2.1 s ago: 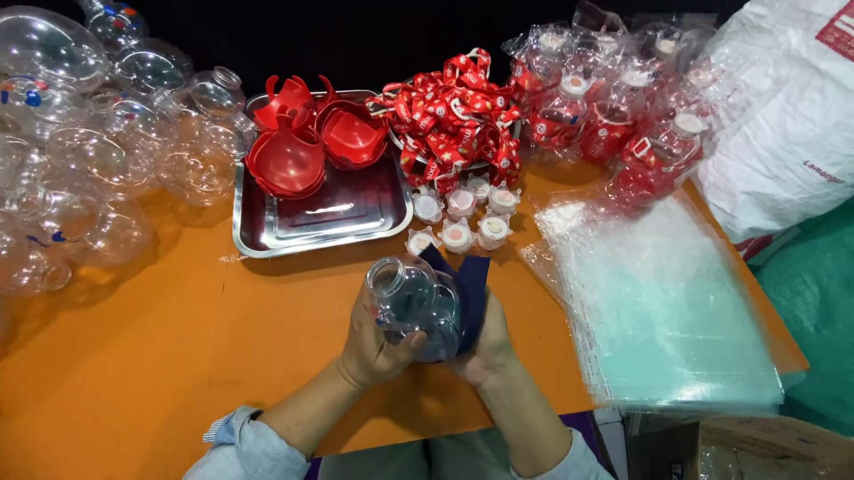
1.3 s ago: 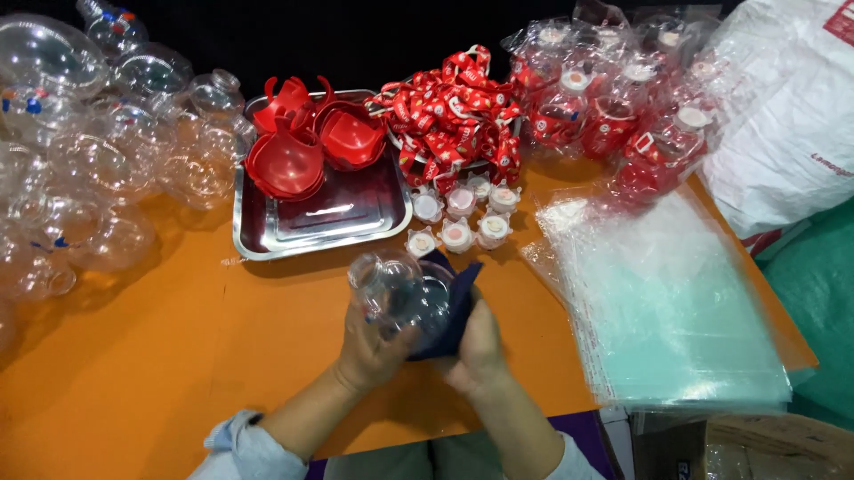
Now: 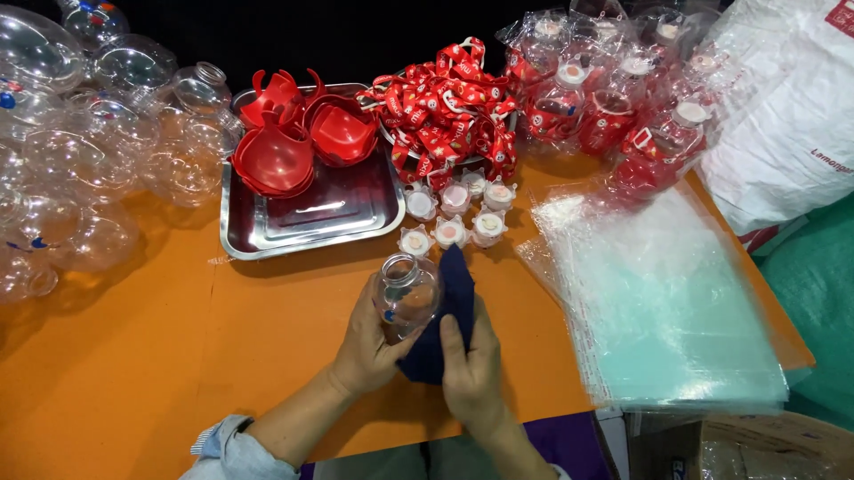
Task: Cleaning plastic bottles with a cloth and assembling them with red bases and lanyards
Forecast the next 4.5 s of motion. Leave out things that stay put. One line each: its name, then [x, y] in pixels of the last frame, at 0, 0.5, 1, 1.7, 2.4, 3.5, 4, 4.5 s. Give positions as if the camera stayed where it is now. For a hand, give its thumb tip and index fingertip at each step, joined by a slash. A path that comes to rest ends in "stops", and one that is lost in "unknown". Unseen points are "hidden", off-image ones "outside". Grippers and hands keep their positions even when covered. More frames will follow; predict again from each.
clear gourd-shaped plastic bottle: [408, 299] [399, 292] [405, 297] [395, 293] [410, 302] [431, 341] [430, 328] [414, 299]
navy blue cloth: [443, 320] [440, 362] [500, 317] [430, 304] [445, 319] [466, 337] [462, 335] [440, 331]
left hand: [424, 322]/[411, 267] [404, 301]/[390, 261] [418, 313]/[403, 256] [409, 317]/[396, 263] [425, 319]/[412, 269] [411, 328]/[443, 285] [410, 312]/[429, 281] [418, 315]/[410, 266]
right hand: [448, 316]/[442, 287] [456, 366]/[438, 352] [540, 304]/[557, 280] [422, 350]/[433, 300] [425, 366]/[447, 307] [462, 349]/[467, 317] [479, 320]/[445, 295] [447, 349]/[454, 318]

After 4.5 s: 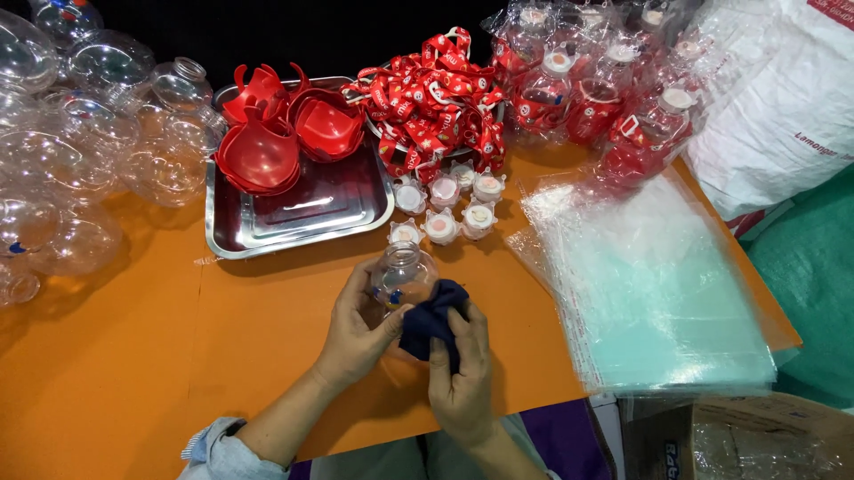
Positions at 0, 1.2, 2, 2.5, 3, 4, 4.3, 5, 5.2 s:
clear gourd-shaped plastic bottle: [404, 292] [383, 301] [388, 288] [385, 305] [383, 282] [385, 319] [384, 311] [396, 313] [405, 303]
navy blue cloth: [432, 323] [403, 332] [388, 336] [417, 296] [382, 327] [426, 316] [410, 360] [441, 323] [449, 314]
left hand: [408, 308]/[399, 259] [395, 297]/[387, 266] [368, 272]/[368, 256] [393, 293]/[384, 264] [355, 258]/[373, 256] [375, 317]/[377, 265] [377, 313]/[359, 260] [373, 305]/[367, 260] [372, 279]/[379, 264]
right hand: [439, 341]/[445, 310] [404, 349]/[412, 318] [391, 371]/[378, 355] [414, 313]/[424, 281] [389, 367]/[361, 346] [449, 306]/[413, 287] [439, 318]/[387, 310] [434, 315]/[415, 298] [416, 332]/[441, 299]

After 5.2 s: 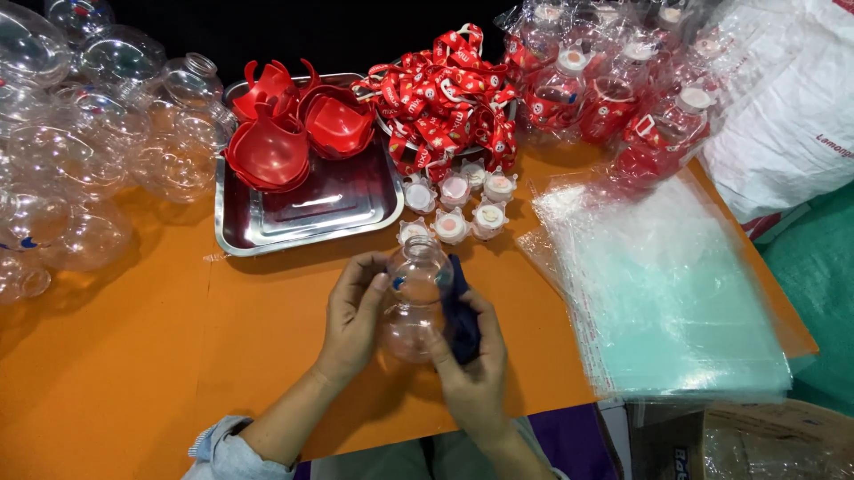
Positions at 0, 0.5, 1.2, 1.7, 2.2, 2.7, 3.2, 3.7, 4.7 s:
clear gourd-shaped plastic bottle: [416, 301] [415, 315] [410, 308] [419, 314] [408, 311] [425, 332] [411, 297] [402, 357] [428, 329]
navy blue cloth: [460, 313] [449, 327] [445, 315] [456, 324] [436, 348] [465, 332] [424, 337] [411, 326] [452, 354]
left hand: [382, 277]/[390, 261] [414, 315]/[408, 266] [393, 297]/[406, 258] [428, 323]/[417, 264] [408, 306]/[413, 263] [420, 324]/[433, 279] [384, 288]/[417, 266] [395, 320]/[429, 304] [423, 314]/[429, 281]
right hand: [428, 331]/[453, 298] [422, 328]/[419, 300] [421, 353]/[446, 296] [419, 340]/[439, 296] [424, 371]/[431, 344] [466, 327]/[442, 306] [411, 382]/[413, 327] [412, 327]/[397, 304] [431, 340]/[444, 306]

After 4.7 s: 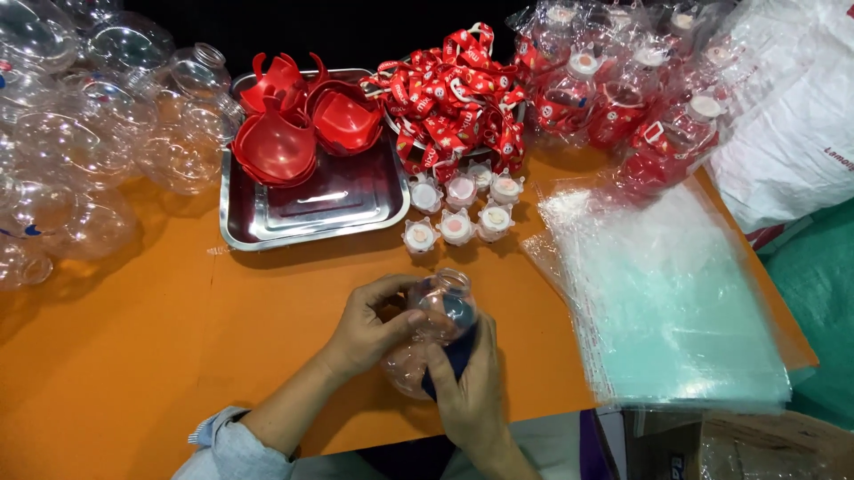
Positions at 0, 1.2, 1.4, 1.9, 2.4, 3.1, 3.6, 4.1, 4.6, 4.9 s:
clear gourd-shaped plastic bottle: [428, 331] [431, 322] [427, 314] [428, 336] [421, 329] [403, 286] [414, 314] [423, 303] [435, 334] [444, 337]
navy blue cloth: [452, 357] [460, 332] [447, 351] [469, 314] [445, 330] [420, 349] [442, 340] [438, 349] [463, 351] [464, 387]
left hand: [424, 316]/[430, 282] [429, 316]/[439, 277] [421, 310]/[436, 269] [444, 353]/[455, 283] [448, 358]/[435, 279] [400, 294]/[399, 248] [413, 324]/[413, 260] [435, 326]/[416, 255] [449, 370]/[438, 282] [468, 366]/[411, 282]
right hand: [432, 343]/[445, 308] [465, 343]/[490, 296] [446, 367]/[475, 314] [482, 305]/[463, 270] [470, 300]/[453, 307] [408, 367]/[444, 319] [439, 316]/[421, 295] [431, 336]/[444, 293] [490, 324]/[450, 318] [492, 326]/[444, 303]

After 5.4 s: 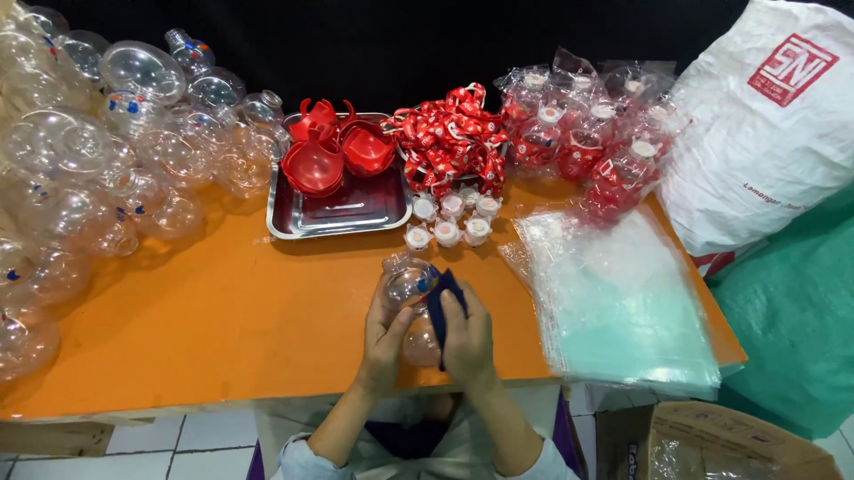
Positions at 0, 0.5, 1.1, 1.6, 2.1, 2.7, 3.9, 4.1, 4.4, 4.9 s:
clear gourd-shaped plastic bottle: [416, 307] [413, 307] [413, 277] [411, 285] [409, 292] [389, 285] [395, 278] [391, 274] [391, 282] [359, 275]
navy blue cloth: [444, 304] [453, 303] [457, 293] [376, 254] [427, 264] [406, 257] [423, 316] [420, 316] [428, 284] [414, 282]
left hand: [409, 308]/[409, 266] [393, 303]/[396, 261] [410, 286]/[387, 243] [387, 276]/[386, 277] [412, 286]/[384, 235] [375, 264]/[373, 230] [365, 275]/[350, 243] [372, 273]/[350, 241] [379, 277]/[358, 241] [371, 279]/[335, 241]
right hand: [445, 292]/[432, 296] [451, 311]/[451, 283] [476, 288]/[467, 277] [372, 289]/[370, 240] [421, 268]/[406, 267] [403, 254]/[394, 244] [441, 272]/[404, 261] [439, 273]/[396, 266] [451, 274]/[433, 262] [431, 271]/[413, 268]

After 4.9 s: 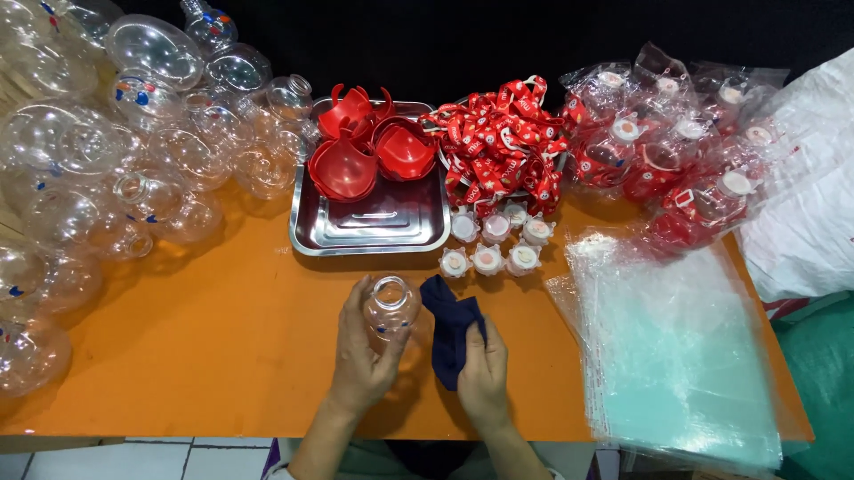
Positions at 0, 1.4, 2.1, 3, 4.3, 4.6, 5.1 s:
clear gourd-shaped plastic bottle: [391, 317] [377, 284] stops
navy blue cloth: [452, 328] [466, 324] [466, 324] [466, 324] [471, 337] [463, 338] [451, 337]
red plastic bottle base: [403, 149] [399, 136] [392, 179] [439, 372] [428, 345] [438, 348] [438, 336]
left hand: [406, 329]/[367, 280] [376, 216]/[365, 185] [343, 207]/[344, 186] [428, 363]/[436, 333] [422, 340]/[422, 311] [411, 328]/[444, 318] [418, 318]/[449, 311]
right hand: [474, 322]/[452, 312] [365, 158]/[377, 146] [427, 170]/[431, 171] [473, 352]/[467, 345] [465, 344]/[472, 329] [448, 342]/[449, 332] [445, 338]/[451, 336]

